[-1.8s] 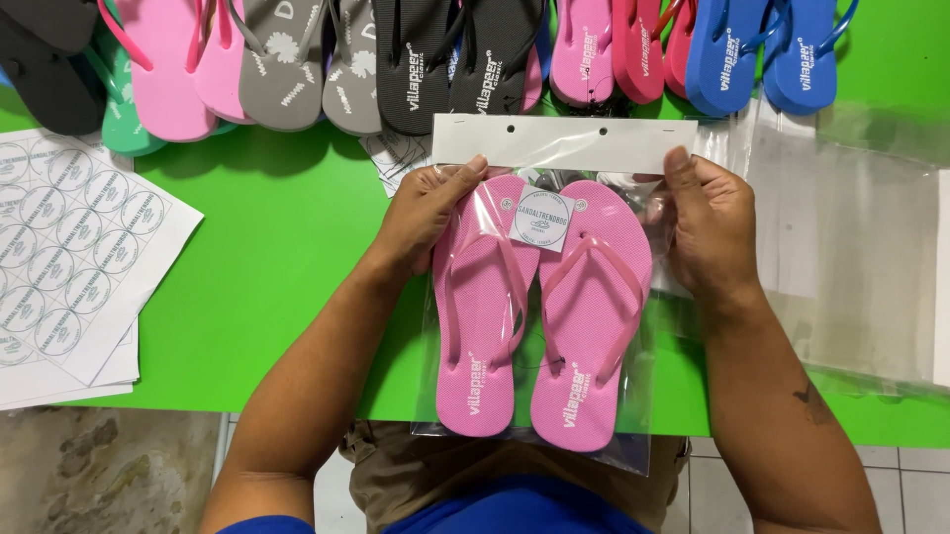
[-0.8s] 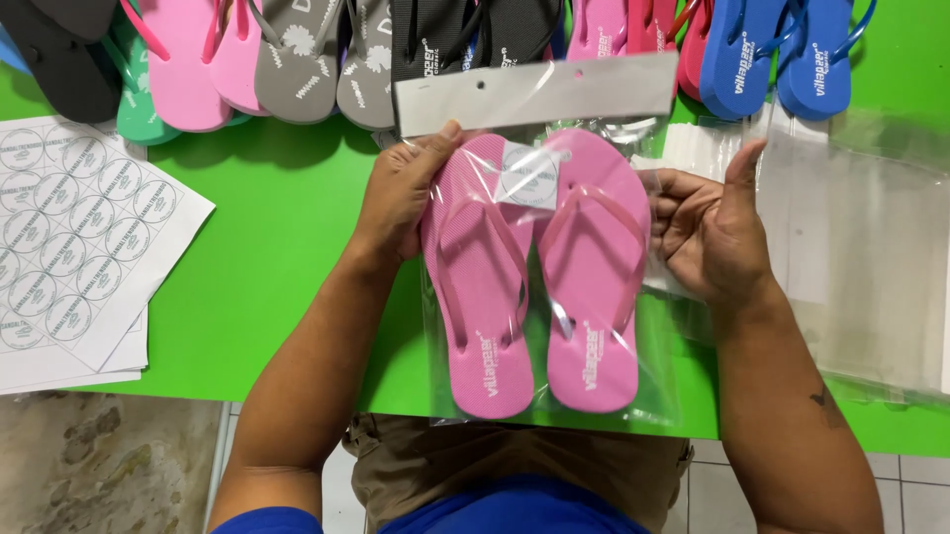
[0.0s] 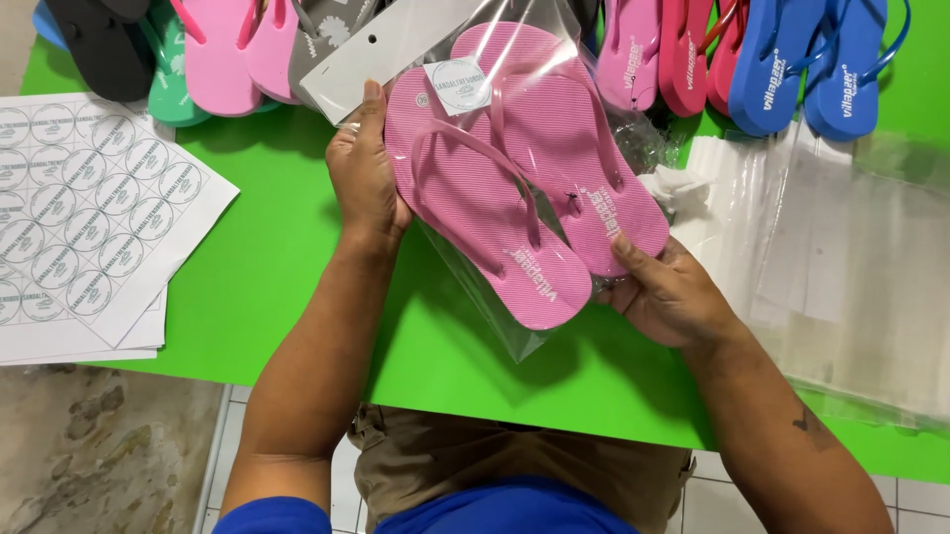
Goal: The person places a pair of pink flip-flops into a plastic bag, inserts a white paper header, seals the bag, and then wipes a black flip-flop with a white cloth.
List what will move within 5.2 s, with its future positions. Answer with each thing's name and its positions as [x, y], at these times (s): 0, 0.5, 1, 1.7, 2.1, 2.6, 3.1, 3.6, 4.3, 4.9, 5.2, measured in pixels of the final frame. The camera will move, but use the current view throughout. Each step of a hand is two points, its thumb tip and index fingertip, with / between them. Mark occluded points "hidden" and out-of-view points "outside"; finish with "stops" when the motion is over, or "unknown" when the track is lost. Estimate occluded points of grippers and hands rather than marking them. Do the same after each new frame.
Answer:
pink flip-flops in clear bag with white header: [502, 156] [541, 149] [559, 196] [571, 195] [565, 202] [569, 207] [564, 203] [556, 204] [582, 171] outside outside
left hand: [372, 88]/[396, 92] [263, 87]/[360, 46] [440, 149]/[442, 162] [472, 182]/[465, 162] [464, 179]/[458, 157] [467, 180]/[461, 159] [420, 117]/[432, 131] [424, 144]/[440, 126] [353, 62]/[411, 78] [559, 210]/[520, 229] [558, 212]/[523, 225]
right hand: [618, 241]/[595, 226] [617, 245]/[621, 207] [657, 240]/[649, 213] [703, 179]/[661, 188] [661, 257]/[659, 240] [669, 243]/[665, 217] [654, 276]/[640, 225] [656, 279]/[637, 222] [672, 257]/[682, 226] outside outside

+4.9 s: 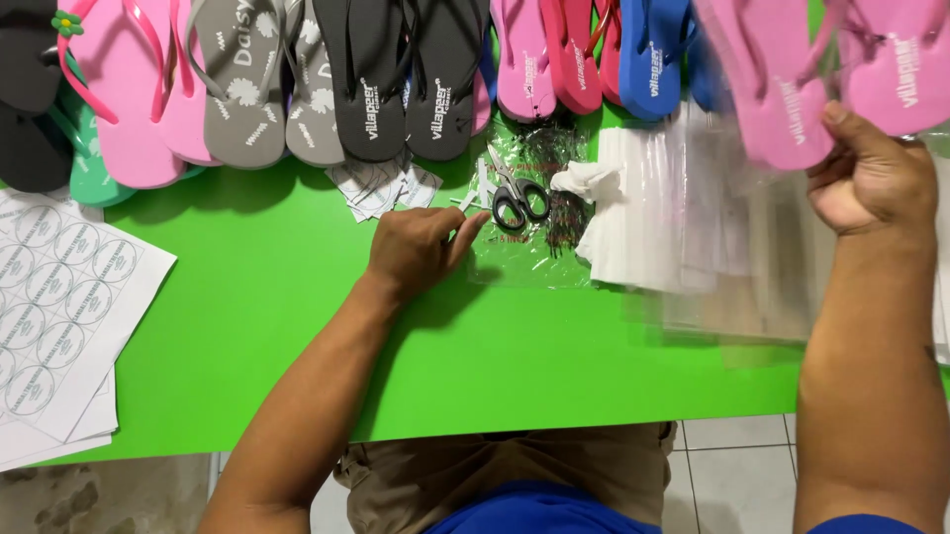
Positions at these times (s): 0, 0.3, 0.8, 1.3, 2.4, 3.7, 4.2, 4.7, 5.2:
pink flip-flops in clear bag with white header: [831, 52] [882, 30] [858, 15] hidden hidden hidden [779, 21] stops
left hand: [484, 220]/[453, 245] [484, 222]/[456, 241] [484, 221]/[458, 239] [484, 219]/[461, 236] [484, 220]/[464, 238] [655, 527]/[712, 508] [564, 295]/[569, 283] [422, 159]/[420, 143] [404, 133]/[392, 142]
right hand: [820, 109]/[855, 96] [885, 53]/[893, 56] [882, 44]/[892, 45] unknown

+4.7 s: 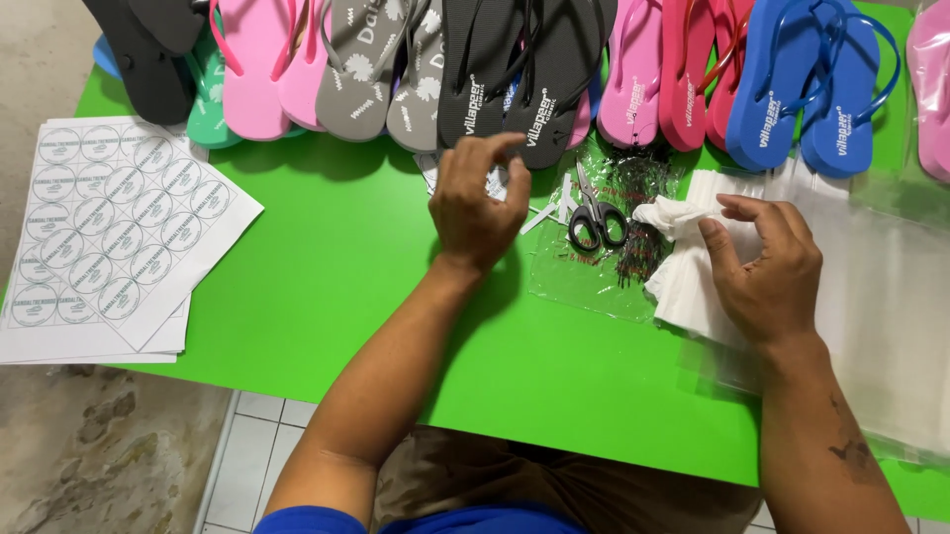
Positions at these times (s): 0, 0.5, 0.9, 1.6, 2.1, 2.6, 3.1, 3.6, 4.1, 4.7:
black flip-flop: [558, 71] [558, 71] [563, 75] [600, 70] [698, 95] [580, 211] [546, 223] [564, 243] [568, 247] [571, 249]
left hand: [518, 160]/[520, 145] [503, 131]/[489, 138] [546, 149]/[487, 127] [558, 169]/[521, 134] [618, 218]/[599, 200] [561, 174]/[559, 164] [551, 164]/[528, 171] [592, 198]/[569, 202] [599, 206]/[576, 209] [599, 207]/[579, 212]
right hand: [706, 220]/[722, 202] [693, 227]/[707, 209] [697, 223]/[712, 207] [686, 226]/[701, 209] [707, 264]/[755, 188] [621, 283]/[626, 234] [691, 237]/[689, 217] [664, 234]/[682, 202] [667, 239]/[679, 220] [670, 230]/[686, 225]

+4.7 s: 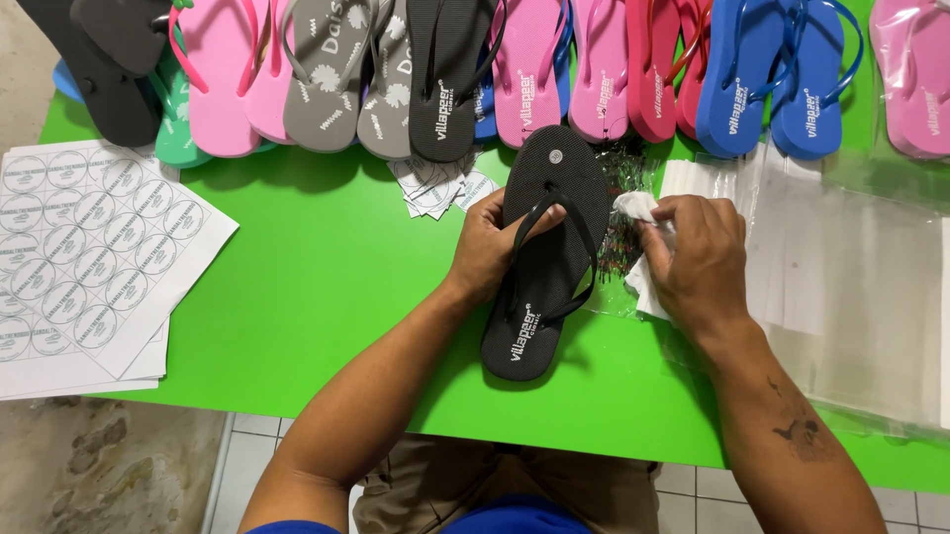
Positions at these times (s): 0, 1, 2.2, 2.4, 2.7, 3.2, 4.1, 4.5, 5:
black flip-flop: [546, 249] [571, 207] [579, 182] [574, 171] [555, 156] [533, 145] [528, 150] [563, 183] [586, 189]
crumpled white cloth: [638, 208] [649, 164] [619, 119] [618, 131] [606, 142] [619, 116] [566, 163] [606, 136] [634, 126]
left hand: [571, 207]/[552, 212] [582, 156]/[581, 167] [566, 113]/[609, 120] [577, 120]/[598, 116] [558, 104]/[569, 100] [523, 90]/[549, 106] [521, 94]/[522, 81] [566, 108]/[579, 100] [583, 105]/[618, 129]
right hand: [647, 224]/[661, 218] [627, 147]/[639, 123] [627, 125]/[637, 112] [619, 137]/[636, 122] [618, 146]/[621, 127] [628, 118]/[618, 119] [571, 173]/[589, 165] [619, 140]/[627, 133] [651, 130]/[637, 121]

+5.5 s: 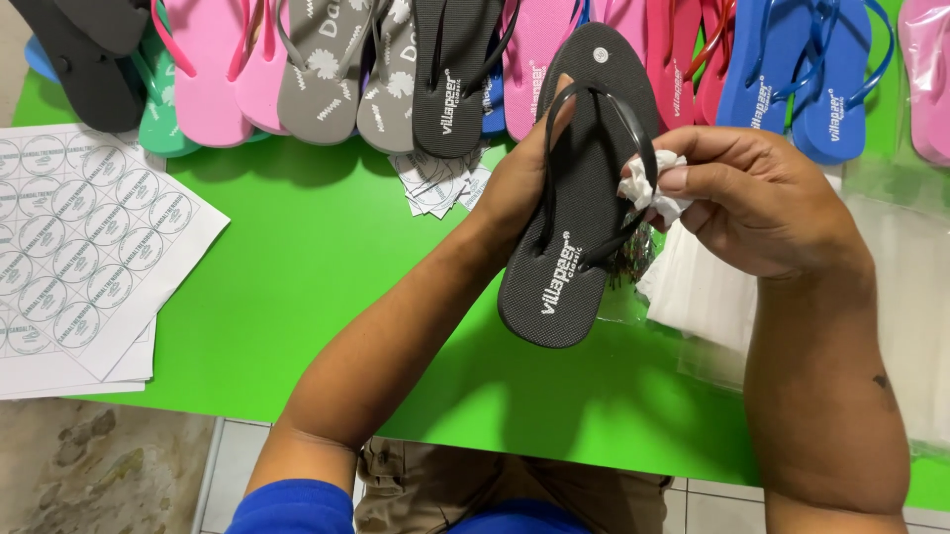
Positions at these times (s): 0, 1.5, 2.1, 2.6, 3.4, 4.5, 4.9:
black flip-flop: [585, 185] [558, 228] [543, 219] [529, 218] [524, 207] [547, 206] [549, 216]
crumpled white cloth: [653, 184] [646, 158] [627, 170] [587, 201] [599, 165] [679, 118] [653, 128]
left hand: [571, 91]/[610, 89] [545, 182]/[572, 188] [539, 182]/[536, 133] [529, 172]/[512, 121] [508, 178]/[492, 124] [505, 157]/[569, 146] [513, 174]/[575, 175]
right hand: [664, 182]/[636, 165] [634, 162]/[646, 112] [614, 180]/[622, 155] [599, 203]/[576, 188] [598, 177]/[603, 153] [684, 128]/[697, 95] [666, 122]/[680, 123]

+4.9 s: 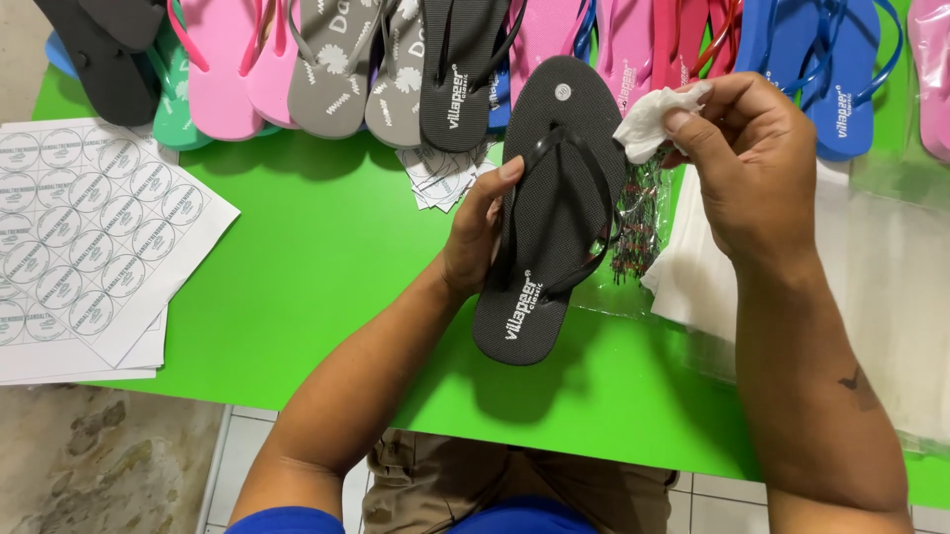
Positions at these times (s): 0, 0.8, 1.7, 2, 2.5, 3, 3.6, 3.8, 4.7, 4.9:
black flip-flop: [552, 208] [563, 240] [565, 253] [570, 249] [565, 245] [563, 252] [558, 240] [544, 207] [537, 213] [539, 214]
crumpled white cloth: [656, 120] [673, 125] [617, 168] [684, 123] [658, 147] [607, 188] [696, 127] [643, 204] [579, 200] [565, 197]
left hand: [516, 165]/[578, 167] [599, 244]/[591, 214] [603, 263]/[600, 230] [601, 259]/[594, 228] [597, 252]/[592, 214] [600, 260]/[595, 230] [581, 218]/[583, 209] [533, 173]/[542, 161] [513, 183]/[489, 127] [521, 187]/[492, 127]
right hand: [669, 114]/[683, 115] [634, 130]/[679, 107] [592, 167]/[623, 150] [646, 123]/[687, 115] [624, 143]/[666, 131] [588, 191]/[607, 167] [675, 130]/[698, 123] [630, 215]/[625, 183] [563, 209]/[575, 187] [551, 204]/[560, 186]

